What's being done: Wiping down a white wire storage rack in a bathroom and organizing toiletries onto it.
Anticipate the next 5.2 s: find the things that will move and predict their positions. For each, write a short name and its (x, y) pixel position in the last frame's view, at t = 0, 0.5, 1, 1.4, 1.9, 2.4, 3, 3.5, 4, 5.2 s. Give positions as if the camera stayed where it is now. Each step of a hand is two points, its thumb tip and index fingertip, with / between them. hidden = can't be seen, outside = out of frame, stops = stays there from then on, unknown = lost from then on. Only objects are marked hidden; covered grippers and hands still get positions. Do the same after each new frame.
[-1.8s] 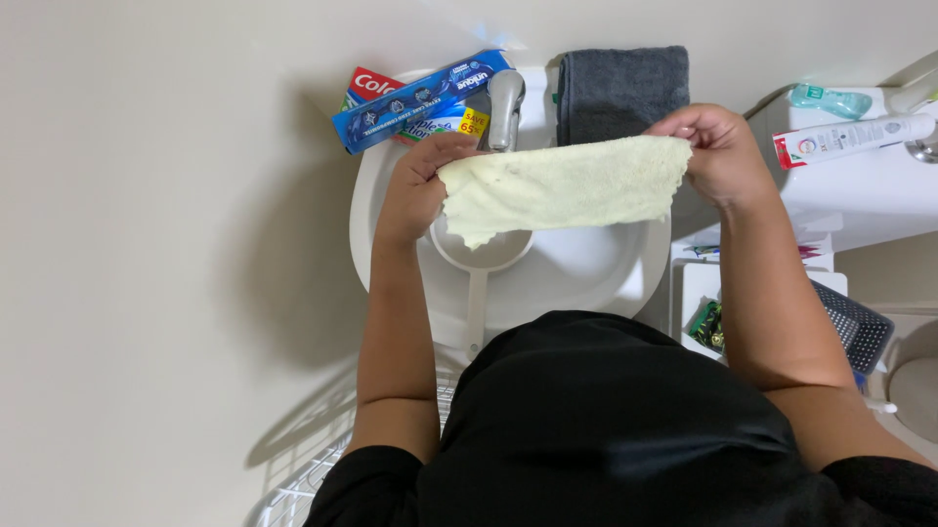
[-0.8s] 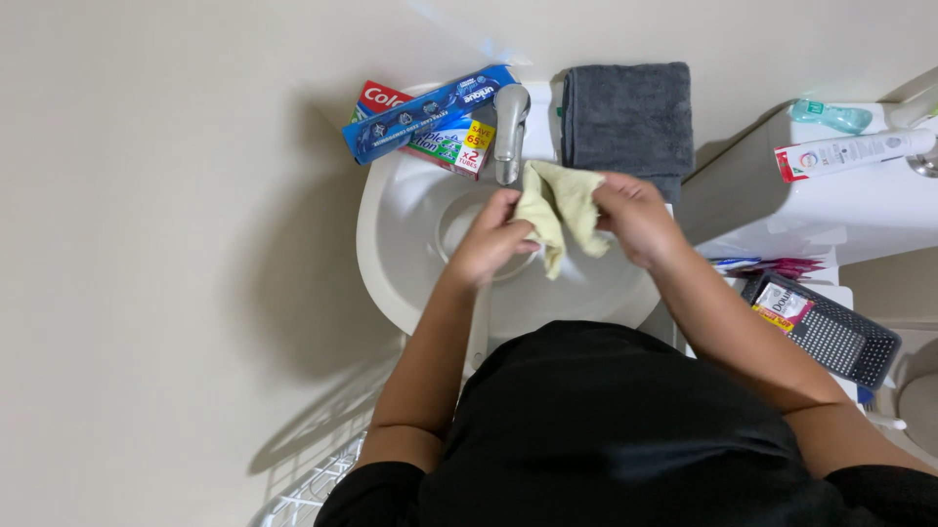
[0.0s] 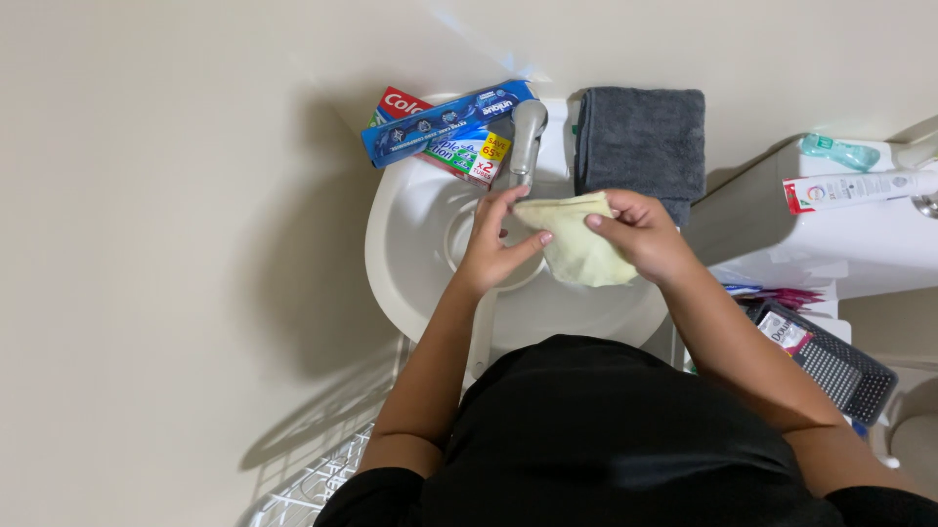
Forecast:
pale yellow cloth: (577, 239) (545, 215) (547, 183) (553, 164) (572, 143) (528, 167) (631, 133) (584, 149) (574, 232) (329, 475)
blue Unique toothpaste box: (448, 123) (448, 123) (415, 75) (420, 71) (408, 50) (510, 164) (581, 201) (545, 209) (509, 257) outside
left hand: (550, 239)/(526, 191) (522, 181)/(528, 183) (423, 96)/(407, 52) (430, 87)/(408, 66) (425, 91)/(394, 89) (504, 165)/(508, 144) (584, 214)/(585, 180) (557, 174)/(568, 212) (537, 236)/(511, 217) (225, 515)/outside
right hand: (589, 220)/(582, 201) (601, 184)/(552, 195) (581, 171)/(544, 154) (588, 146)/(557, 133) (608, 131)/(579, 114) (513, 203)/(515, 173) (639, 87)/(600, 87) (580, 145)/(591, 121) (598, 209)/(563, 217) (309, 445)/(301, 480)

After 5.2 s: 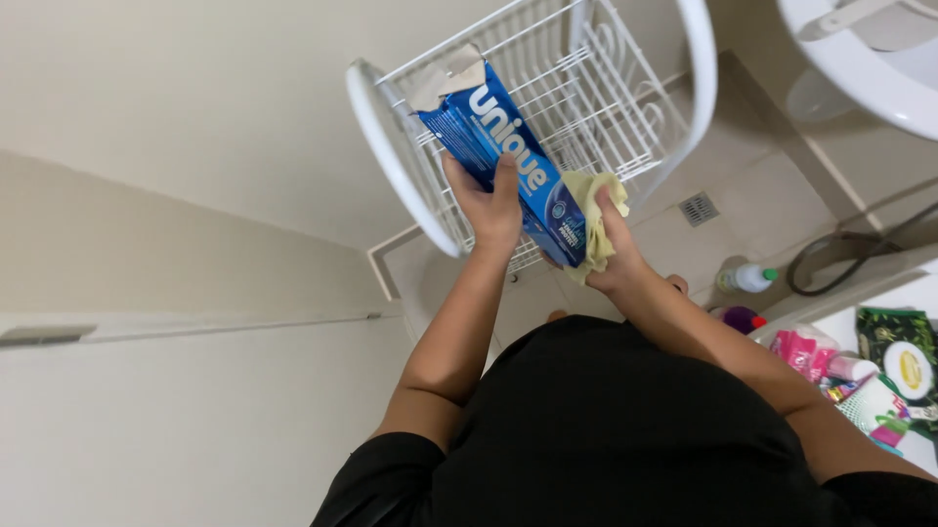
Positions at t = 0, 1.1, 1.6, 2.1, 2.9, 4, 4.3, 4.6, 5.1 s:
pale yellow cloth: (595, 217) (609, 131) (573, 100) (563, 93) (546, 81) (582, 144) (585, 191) (641, 225) (824, 232)
blue Unique toothpaste box: (506, 161) (511, 172) (489, 163) (486, 147) (485, 131) (493, 86) stops
left hand: (528, 165)/(485, 144) (492, 146)/(494, 152) (470, 146)/(477, 149) (463, 133)/(469, 137) (470, 124)/(471, 128) (601, 162)/(574, 145) (570, 180)/(573, 175) (627, 194)/(630, 191) (854, 185)/(825, 178)
right hand: (612, 176)/(560, 200) (612, 108)/(595, 122) (578, 81)/(566, 97) (565, 67)/(557, 83) (542, 62)/(544, 76) (630, 120)/(573, 128) (599, 169)/(599, 161) (672, 214)/(653, 209) (875, 208)/(832, 204)

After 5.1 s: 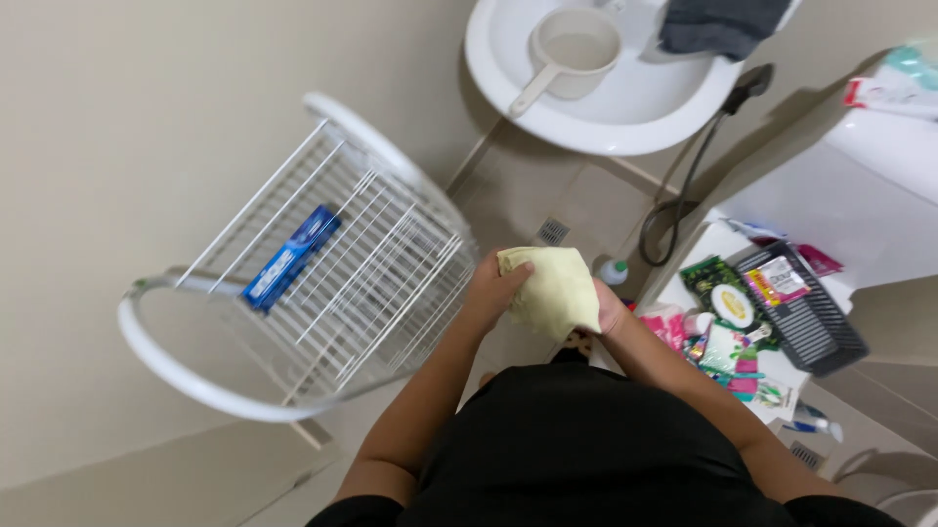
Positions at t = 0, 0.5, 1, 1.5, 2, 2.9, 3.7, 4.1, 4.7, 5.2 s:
pale yellow cloth: (553, 290) (659, 176) outside outside outside (704, 34) (686, 103) (616, 68) (437, 240) (444, 183)
Colgate toothpaste box: hidden outside outside outside outside outside outside (683, 46) (377, 219) (323, 260)
left hand: (534, 263)/(523, 257) (652, 145)/(628, 141) outside outside outside (659, 13)/(659, 2) (660, 74)/(695, 87) (583, 130)/(610, 142) (418, 221)/(434, 207) (446, 235)/(407, 207)
right hand: (580, 249)/(556, 256) (681, 150)/(653, 155) outside outside outside (708, 15)/(710, 1) (664, 142)/(675, 97) (618, 71)/(626, 13) (437, 249)/(423, 196) (421, 178)/(422, 174)

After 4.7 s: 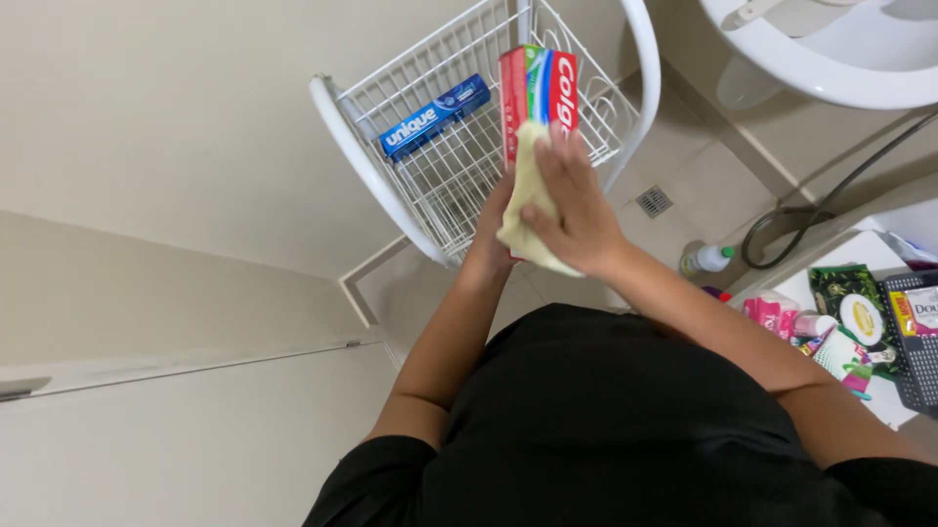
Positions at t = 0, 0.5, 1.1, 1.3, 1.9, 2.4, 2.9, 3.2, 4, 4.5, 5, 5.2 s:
pale yellow cloth: (529, 202) (561, 140) (570, 120) (551, 124) (525, 80) (486, 200) (490, 131) (498, 198) (541, 209) (529, 179) (513, 103) (499, 137)
Colgate toothpaste box: (538, 139) (496, 180) (512, 175) (505, 159) (515, 168) (463, 138) (489, 157) (436, 134) (459, 134) (472, 127) (519, 169) (475, 148)
left hand: (516, 171)/(539, 163) (541, 201)/(508, 150) (487, 170)/(529, 174) (474, 157)/(524, 161) (500, 148)/(531, 184) (444, 149)/(480, 149) (465, 139)/(498, 148) (427, 141)/(435, 133) (460, 129)/(420, 125) (490, 139)/(459, 122) (487, 128)/(493, 137) (436, 116)/(452, 125)
right hand: (525, 213)/(537, 144) (538, 122)/(539, 119) (541, 129)/(553, 120) (520, 153)/(538, 108) (488, 103)/(517, 30) (472, 247)/(461, 170) (468, 159)/(480, 77) (463, 225)/(475, 152) (556, 148)/(525, 169) (498, 179)/(523, 126) (470, 107)/(486, 73) (483, 160)/(475, 107)

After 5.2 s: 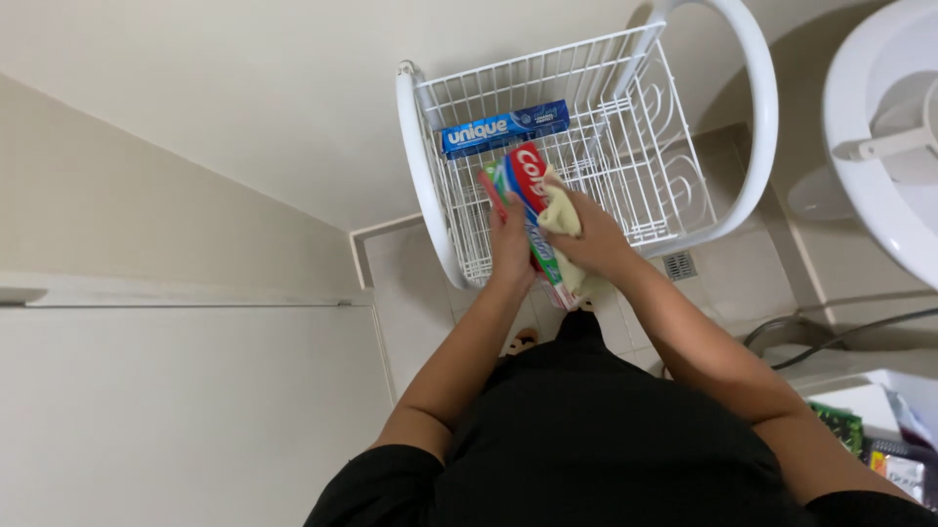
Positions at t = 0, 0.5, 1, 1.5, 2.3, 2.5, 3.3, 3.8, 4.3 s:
pale yellow cloth: (561, 222) (588, 194) (566, 132) (561, 122) (588, 208) (603, 261) (765, 485) outside outside
Colgate toothpaste box: (533, 220) (512, 185) (498, 159) (495, 153) (483, 176) stops
left hand: (509, 189)/(520, 194) (470, 168)/(491, 169) (468, 157)/(482, 167) (469, 158)/(476, 173) (541, 201)/(539, 202) (600, 259)/(593, 235) (786, 464)/(756, 443) outside outside
right hand: (537, 240)/(548, 184) (574, 174)/(582, 173) (550, 120)/(562, 113) (549, 112)/(557, 110) (596, 197)/(581, 187) (628, 247)/(605, 235) (832, 501)/(788, 459) outside outside

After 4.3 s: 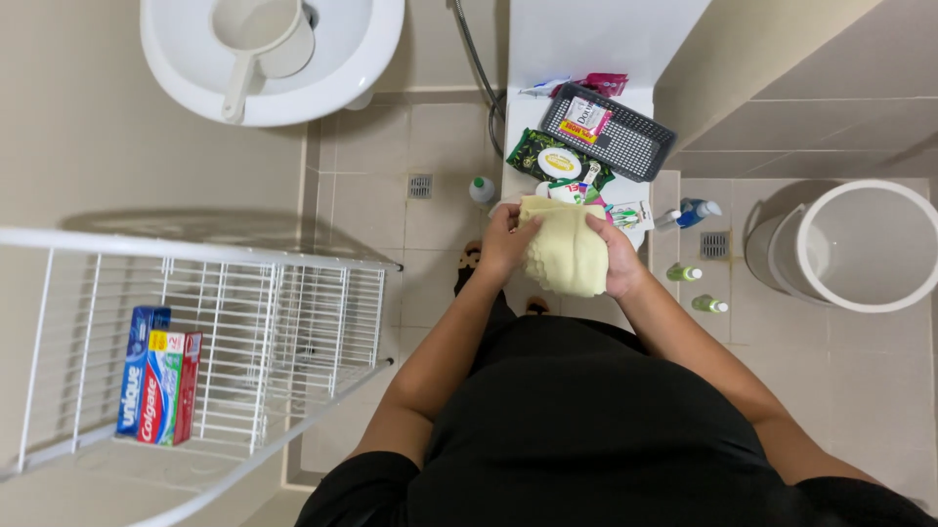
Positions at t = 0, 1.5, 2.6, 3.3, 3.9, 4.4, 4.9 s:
pale yellow cloth: (564, 249) (573, 202) (626, 302) (619, 295) (614, 305) (620, 300) (618, 296)
pink paper towel pack: (524, 214) (524, 214) (524, 214) (524, 214) (573, 271) (583, 266) (583, 259)
left hand: (537, 218)/(524, 210) (559, 234)/(566, 198) (616, 318)/(624, 298) (553, 249)/(553, 232) (546, 242)/(528, 240) (561, 239)/(551, 247) (561, 229)/(550, 236)
right hand: (590, 217)/(564, 223) (607, 196)/(575, 193) (651, 296)/(624, 294) (647, 287)/(628, 290) (640, 295)/(627, 298) (644, 292)/(631, 296) (645, 286)/(629, 290)

